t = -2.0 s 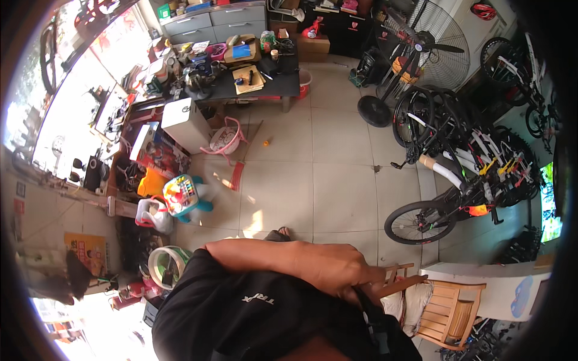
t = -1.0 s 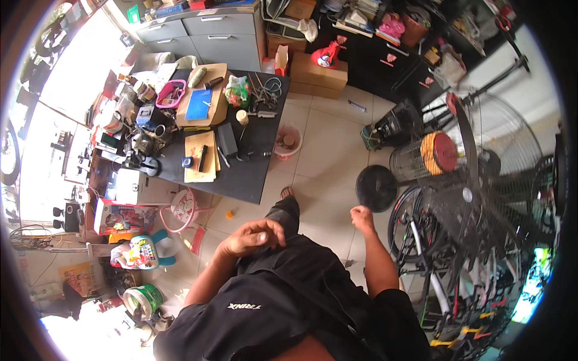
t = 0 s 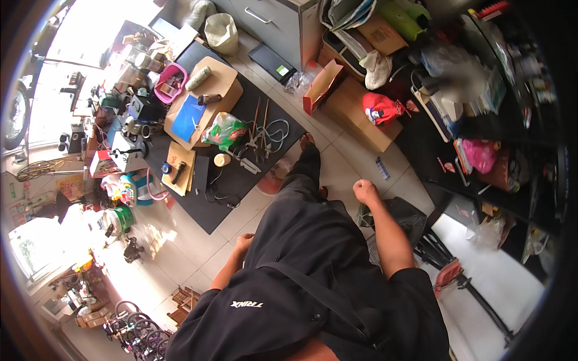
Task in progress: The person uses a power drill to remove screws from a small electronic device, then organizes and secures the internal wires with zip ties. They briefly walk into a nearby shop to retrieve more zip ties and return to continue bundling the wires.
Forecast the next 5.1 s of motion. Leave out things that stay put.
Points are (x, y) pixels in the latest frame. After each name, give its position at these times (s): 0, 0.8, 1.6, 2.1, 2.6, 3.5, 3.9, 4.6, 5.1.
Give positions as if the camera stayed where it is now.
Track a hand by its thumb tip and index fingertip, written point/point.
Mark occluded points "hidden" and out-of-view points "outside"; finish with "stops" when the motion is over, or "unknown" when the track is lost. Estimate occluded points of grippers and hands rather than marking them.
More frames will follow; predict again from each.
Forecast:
cream cloth bag: (221, 33) (221, 33) (221, 33) (221, 33) (217, 35) (210, 4) (218, 21) (237, 84) (235, 85)
left hand: (258, 236)/(255, 236) (268, 173)/(269, 174) (240, 35)/(239, 38) (235, 33)/(232, 32) (239, 43)/(239, 44) (220, 16)/(225, 10) (211, 47)/(215, 39) (270, 123)/(260, 120) (263, 130)/(236, 139)
right hand: (355, 187)/(355, 188) (362, 119)/(361, 120) outside outside outside outside (227, 21)/(225, 22) (295, 81)/(294, 82) (264, 88)/(264, 90)

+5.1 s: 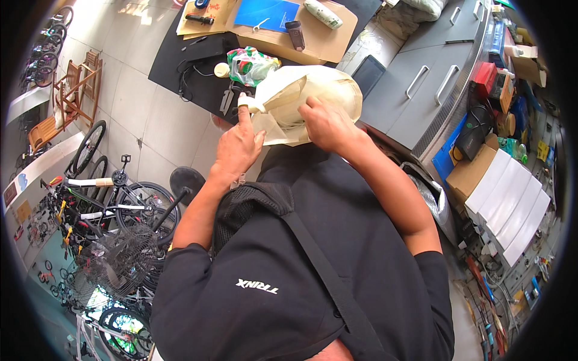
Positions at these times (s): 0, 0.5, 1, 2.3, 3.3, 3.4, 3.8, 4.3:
cream cloth bag: (305, 102) (311, 110) (308, 117) (314, 108) (404, 30) (406, 25) (402, 29) (402, 29)
white zip tie: hidden hidden hidden (329, 107) (428, 160) (428, 162) (398, 183) (308, 334)
left hand: (260, 133)/(242, 103) (258, 138)/(264, 119) (257, 138)/(262, 120) (258, 114)/(253, 100) (421, 32)/(416, 21) (422, 48)/(418, 39) (334, 150)/(337, 151) (226, 227)/(252, 231)
right hand: (313, 122)/(311, 120) (306, 134)/(303, 130) (306, 132)/(302, 131) (350, 99)/(344, 101) (450, 183)/(447, 177) (449, 184)/(446, 179) (423, 189)/(418, 184) (310, 334)/(290, 332)

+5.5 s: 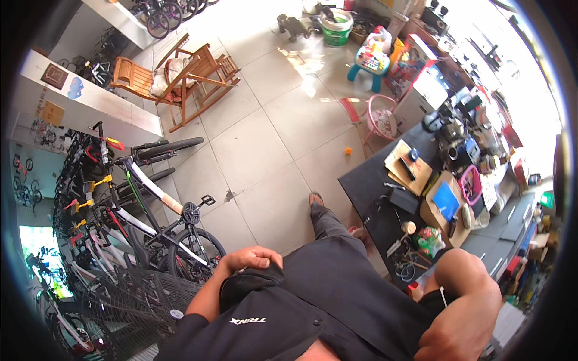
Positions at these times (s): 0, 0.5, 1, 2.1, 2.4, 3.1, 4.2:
white zip tie: (443, 298) (262, 71) hidden outside outside outside outside
left hand: (266, 264)/(279, 270) (223, 218)/(233, 217) (217, 55)/(219, 58) outside outside outside outside
right hand: outside (273, 61)/(266, 75) (217, 5)/(217, 16) outside outside outside outside

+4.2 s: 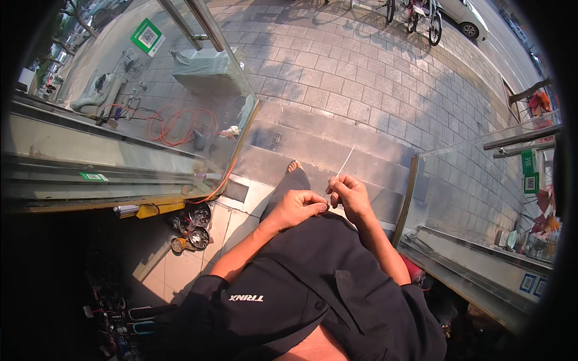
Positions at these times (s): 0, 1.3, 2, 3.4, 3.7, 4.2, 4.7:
white zip tie: (340, 171) (305, 47) (268, 23) (187, 13) (170, 14) (146, 28) (128, 39)
left hand: (324, 207)/(326, 205) (305, 47)/(306, 51) (269, 22)/(270, 25) (193, 9)/(194, 11) (174, 12)/(176, 13) (151, 24)/(153, 24) (131, 35)/(133, 35)
right hand: (333, 182)/(331, 185) (304, 47)/(305, 47) (267, 22)/(268, 23) (190, 11)/(192, 12) (173, 14)/(174, 15) (149, 25)/(150, 26) (130, 37)/(131, 37)

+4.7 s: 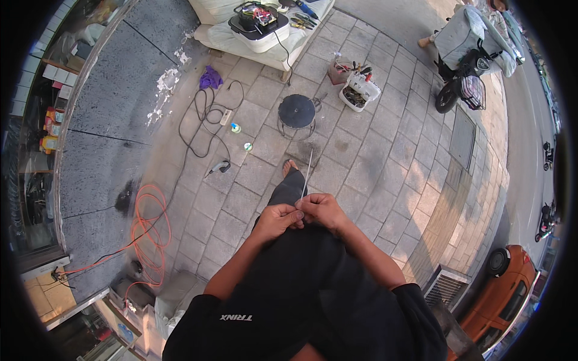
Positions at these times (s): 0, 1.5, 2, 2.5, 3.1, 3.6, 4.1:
white zip tie: (307, 177) (273, 9) (266, 10) outside (281, 15) (299, 7) (281, 9)
left hand: (300, 215)/(301, 219) (255, 17)/(258, 25) (254, 16)/(260, 21) (250, 37)/(256, 40) (257, 60)/(261, 61) (251, 47)/(253, 49) (253, 30)/(251, 28)
right hand: (299, 206)/(297, 209) (262, 18)/(257, 24) (262, 16)/(258, 22) (287, 1)/(282, 2) (289, 23)/(286, 14) (308, 6)/(303, 3) (297, 2)/(293, 3)

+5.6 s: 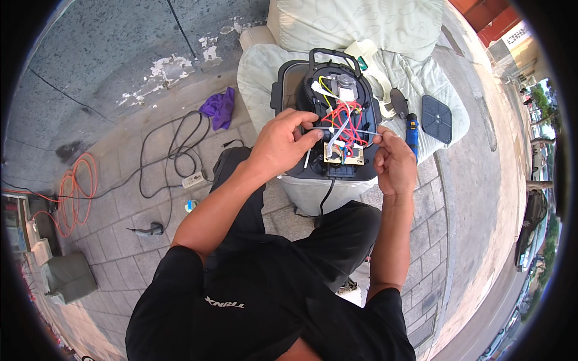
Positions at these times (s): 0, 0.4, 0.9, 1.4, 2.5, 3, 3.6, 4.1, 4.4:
white zip tie: (347, 130) (339, 122) (337, 124) (334, 121) (349, 120) (351, 131) (354, 110) (346, 108) (344, 110)
left hand: (318, 136)/(315, 121) (311, 120)/(310, 116) (304, 118)/(306, 112) (317, 126)/(319, 114) (334, 137)/(337, 128) (320, 123)/(321, 117) (333, 99)/(334, 92) (337, 108)/(338, 100) (330, 115)/(329, 109)
right hand: (390, 134)/(379, 131) (373, 123)/(367, 117) (364, 143)/(362, 132) (361, 131)/(361, 118) (363, 119)/(358, 119) (372, 123)/(367, 123) (369, 113)/(363, 117) (356, 108)/(353, 116) (349, 111)/(348, 115)

